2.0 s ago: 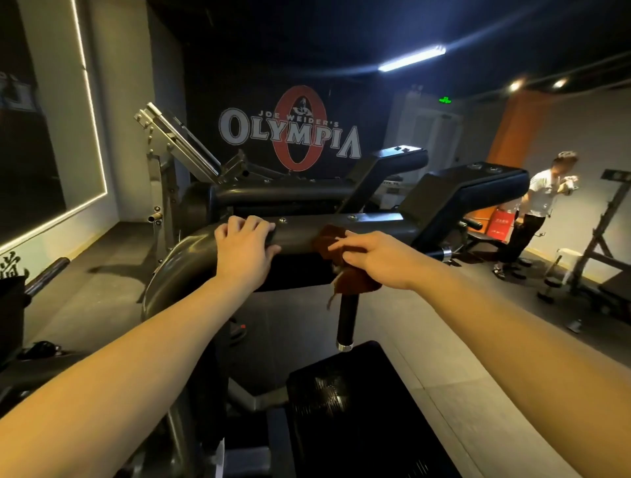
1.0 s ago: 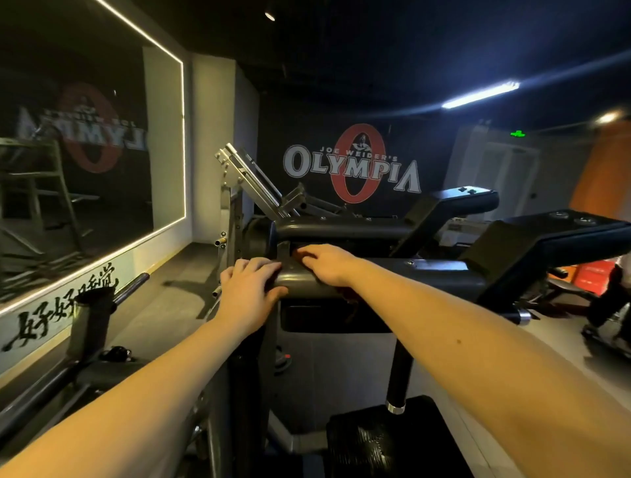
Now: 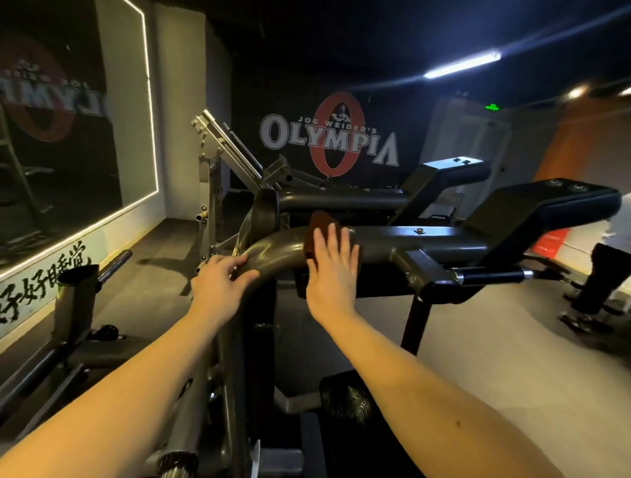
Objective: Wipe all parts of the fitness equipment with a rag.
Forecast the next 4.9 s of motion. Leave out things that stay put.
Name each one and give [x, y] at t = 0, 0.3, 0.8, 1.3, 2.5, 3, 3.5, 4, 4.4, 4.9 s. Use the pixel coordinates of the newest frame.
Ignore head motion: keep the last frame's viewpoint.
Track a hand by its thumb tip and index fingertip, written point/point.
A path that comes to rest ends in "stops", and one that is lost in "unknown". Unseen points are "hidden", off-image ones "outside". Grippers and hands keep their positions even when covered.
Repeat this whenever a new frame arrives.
reddish-brown rag: [321, 229] [359, 263] [364, 270] [380, 283] [282, 381] outside outside outside outside outside
left hand: [254, 271]/[244, 257] [255, 272]/[245, 258] [256, 271]/[245, 257] [257, 272]/[246, 258] [272, 306]/[260, 285] [292, 466]/[287, 453] outside outside outside outside
right hand: [313, 259]/[322, 226] [312, 280]/[349, 262] [329, 285]/[361, 267] [360, 292]/[388, 282] [302, 343]/[289, 335] [317, 424]/[308, 428] outside outside outside outside

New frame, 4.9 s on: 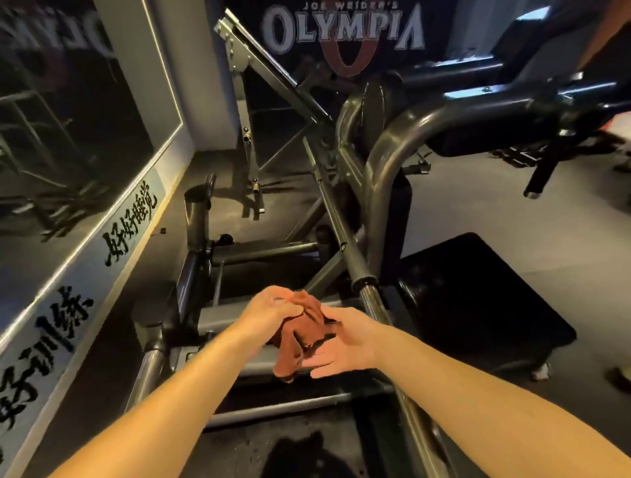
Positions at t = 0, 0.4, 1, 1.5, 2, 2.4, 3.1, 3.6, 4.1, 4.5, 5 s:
reddish-brown rag: [300, 329] [329, 285] [368, 209] [396, 159] [434, 66] [428, 100] [425, 105] [417, 114] [407, 123] [395, 154] [407, 135]
left hand: [303, 305]/[299, 297] [329, 257]/[326, 263] [360, 200]/[366, 188] [395, 121]/[396, 122] [396, 140]/[393, 117] [391, 149]/[388, 125] [381, 169]/[375, 147] [376, 183]/[370, 158] [375, 186]/[370, 158] [372, 187]/[367, 170] [366, 195]/[361, 181]
right hand: [314, 310]/[305, 335] [343, 266]/[340, 254] [376, 206]/[378, 183] [408, 131]/[408, 136] [435, 79]/[443, 72] [426, 101]/[438, 91] [417, 116]/[430, 100] [409, 128]/[426, 107] [397, 137]/[408, 115] [368, 177]/[368, 165] [373, 156]/[375, 144]

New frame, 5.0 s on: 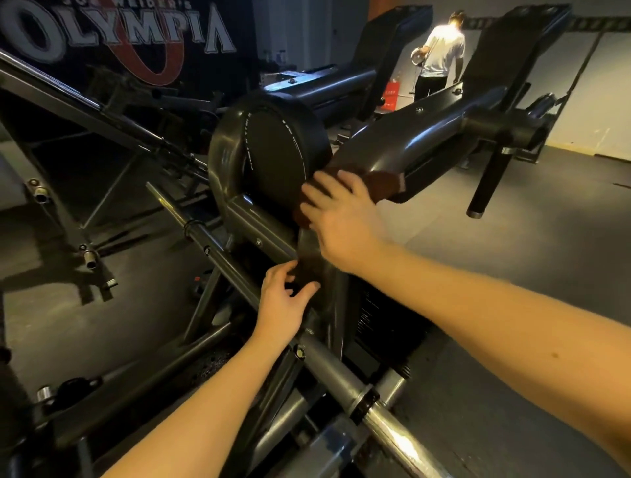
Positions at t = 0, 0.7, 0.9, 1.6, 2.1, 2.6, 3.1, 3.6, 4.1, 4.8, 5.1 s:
reddish-brown rag: [355, 189] [302, 324] [309, 334] [311, 254] [300, 246] [314, 306] [348, 336] [384, 195] [378, 230] [360, 273] [363, 248]
left hand: [316, 282]/[297, 260] [294, 328]/[285, 310] [312, 323]/[303, 296] [313, 257]/[306, 247] [299, 245]/[294, 232] [316, 306]/[312, 296] [333, 312]/[345, 290] [340, 232]/[320, 191] [340, 232]/[320, 191] [338, 235]/[322, 195] [337, 234]/[320, 197]
right hand: [315, 229]/[306, 208] [313, 299]/[298, 291] [315, 308]/[298, 300] [360, 253]/[360, 221] [358, 281]/[349, 250] [356, 293]/[355, 268] [363, 311]/[346, 303] [390, 187]/[388, 170] [383, 214]/[375, 203] [356, 301]/[352, 280] [355, 262]/[362, 242]

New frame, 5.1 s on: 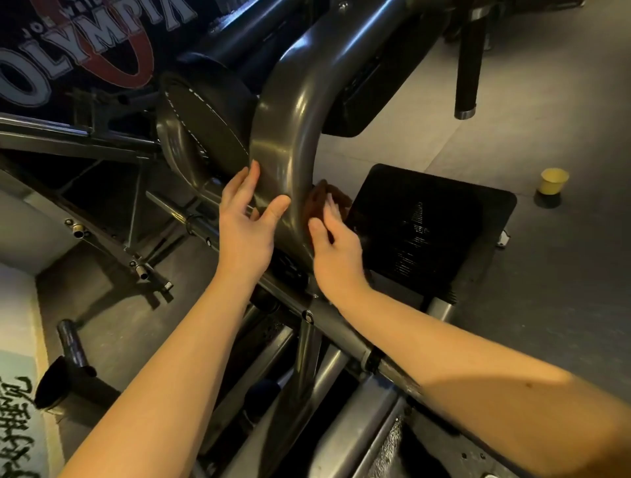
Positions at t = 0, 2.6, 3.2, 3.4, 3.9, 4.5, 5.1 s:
reddish-brown rag: [323, 203] [313, 279] [319, 344] [315, 349] [338, 307] [336, 305] [370, 380]
left hand: [284, 199]/[254, 164] [287, 280]/[288, 272] [320, 328]/[305, 319] [316, 325]/[305, 320] [345, 325]/[342, 308] [331, 321]/[329, 307] [360, 364]/[361, 358]
right hand: [317, 221]/[323, 196] [322, 252]/[310, 255] [327, 312]/[307, 321] [325, 321]/[310, 319] [385, 340]/[375, 325] [388, 354]/[376, 337] [382, 363]/[372, 345]

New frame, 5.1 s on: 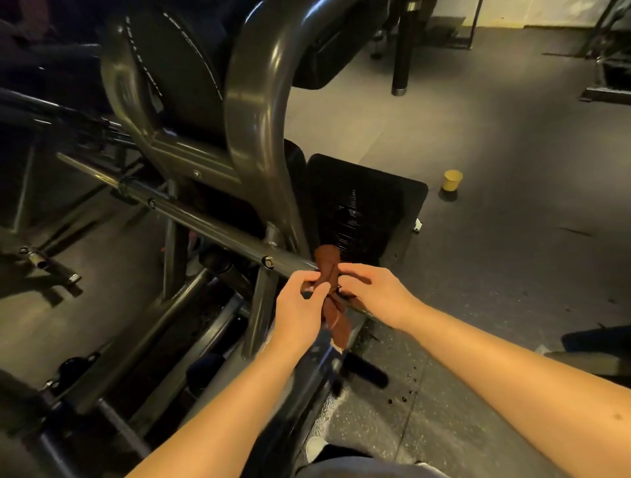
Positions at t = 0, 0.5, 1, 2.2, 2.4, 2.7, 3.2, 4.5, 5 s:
reddish-brown rag: [331, 294] [394, 295] [359, 292] [390, 308] [477, 349] [482, 353] [559, 390] [457, 329] [419, 319]
left hand: [323, 283]/[323, 278] [339, 292]/[344, 285] [330, 286]/[327, 267] [326, 289]/[326, 268] [357, 303]/[359, 285] [365, 304]/[363, 291] [365, 305]/[360, 293] [330, 287]/[334, 272] [323, 287]/[329, 271]
right hand: [342, 277]/[332, 265] [396, 267]/[389, 262] [374, 303]/[357, 291] [376, 326]/[373, 293] [451, 359]/[454, 322] [444, 352]/[451, 319] [520, 388]/[527, 353] [432, 316]/[420, 317] [421, 359]/[392, 310]

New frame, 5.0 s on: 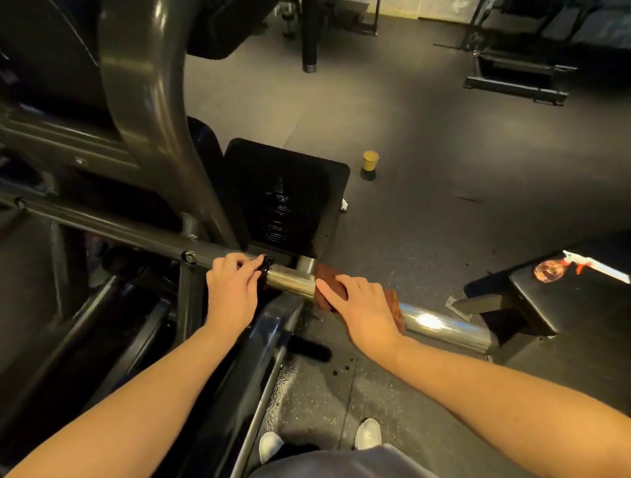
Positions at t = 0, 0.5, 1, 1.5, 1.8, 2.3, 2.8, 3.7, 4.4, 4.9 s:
reddish-brown rag: [350, 291] [354, 297] [412, 311] [470, 332] [364, 310] [286, 289] [310, 295] [231, 269] [189, 265] [184, 246]
left hand: [254, 275]/[258, 258] [247, 278]/[259, 259] [313, 282]/[315, 278] [321, 285]/[325, 279] [300, 286]/[304, 276] [256, 283]/[257, 260] [249, 279]/[245, 262] [195, 267]/[189, 266] [201, 262]/[178, 251] [207, 257]/[187, 249]
right hand: [354, 327]/[325, 287] [358, 320]/[317, 299] [386, 322]/[383, 290] [438, 339]/[457, 311] [348, 331]/[348, 297] [283, 281]/[283, 258] [302, 275]/[298, 255] [241, 281]/[229, 266] [191, 244]/[175, 245] [230, 255]/[219, 244]

